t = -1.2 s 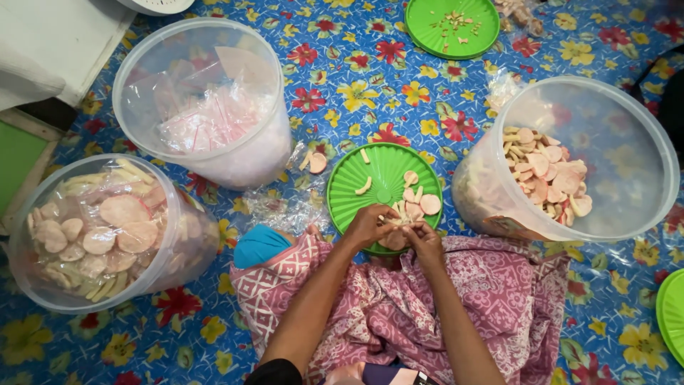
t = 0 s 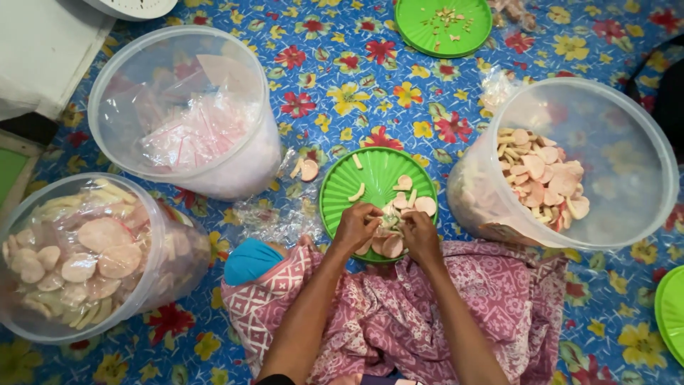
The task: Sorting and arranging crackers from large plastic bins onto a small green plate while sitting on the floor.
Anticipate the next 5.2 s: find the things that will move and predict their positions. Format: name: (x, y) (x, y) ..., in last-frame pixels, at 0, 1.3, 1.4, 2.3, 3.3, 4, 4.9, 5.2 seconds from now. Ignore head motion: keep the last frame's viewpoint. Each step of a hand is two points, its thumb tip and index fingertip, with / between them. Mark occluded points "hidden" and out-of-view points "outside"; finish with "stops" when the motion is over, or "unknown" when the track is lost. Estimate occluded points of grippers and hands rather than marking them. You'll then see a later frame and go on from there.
right hand: (402, 227)/(402, 217) (410, 228)/(415, 225) (411, 228)/(416, 225) (410, 227)/(412, 223) (411, 230)/(412, 227) (410, 206)/(417, 195) (414, 234)/(415, 222) (412, 233)/(412, 224)

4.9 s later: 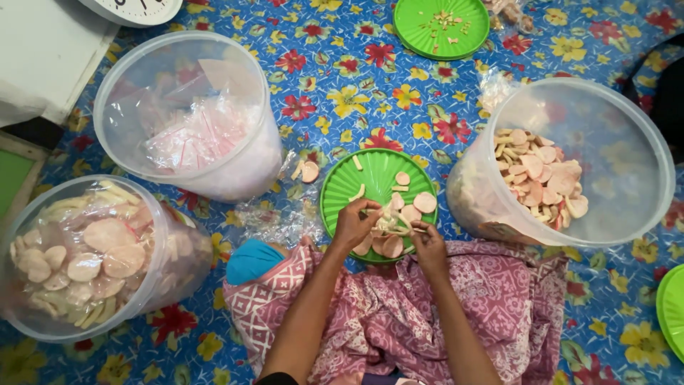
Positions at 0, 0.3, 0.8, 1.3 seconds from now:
left hand: (380, 213)/(379, 206) (382, 220)/(382, 211) (388, 237)/(390, 222) (393, 235)/(390, 210)

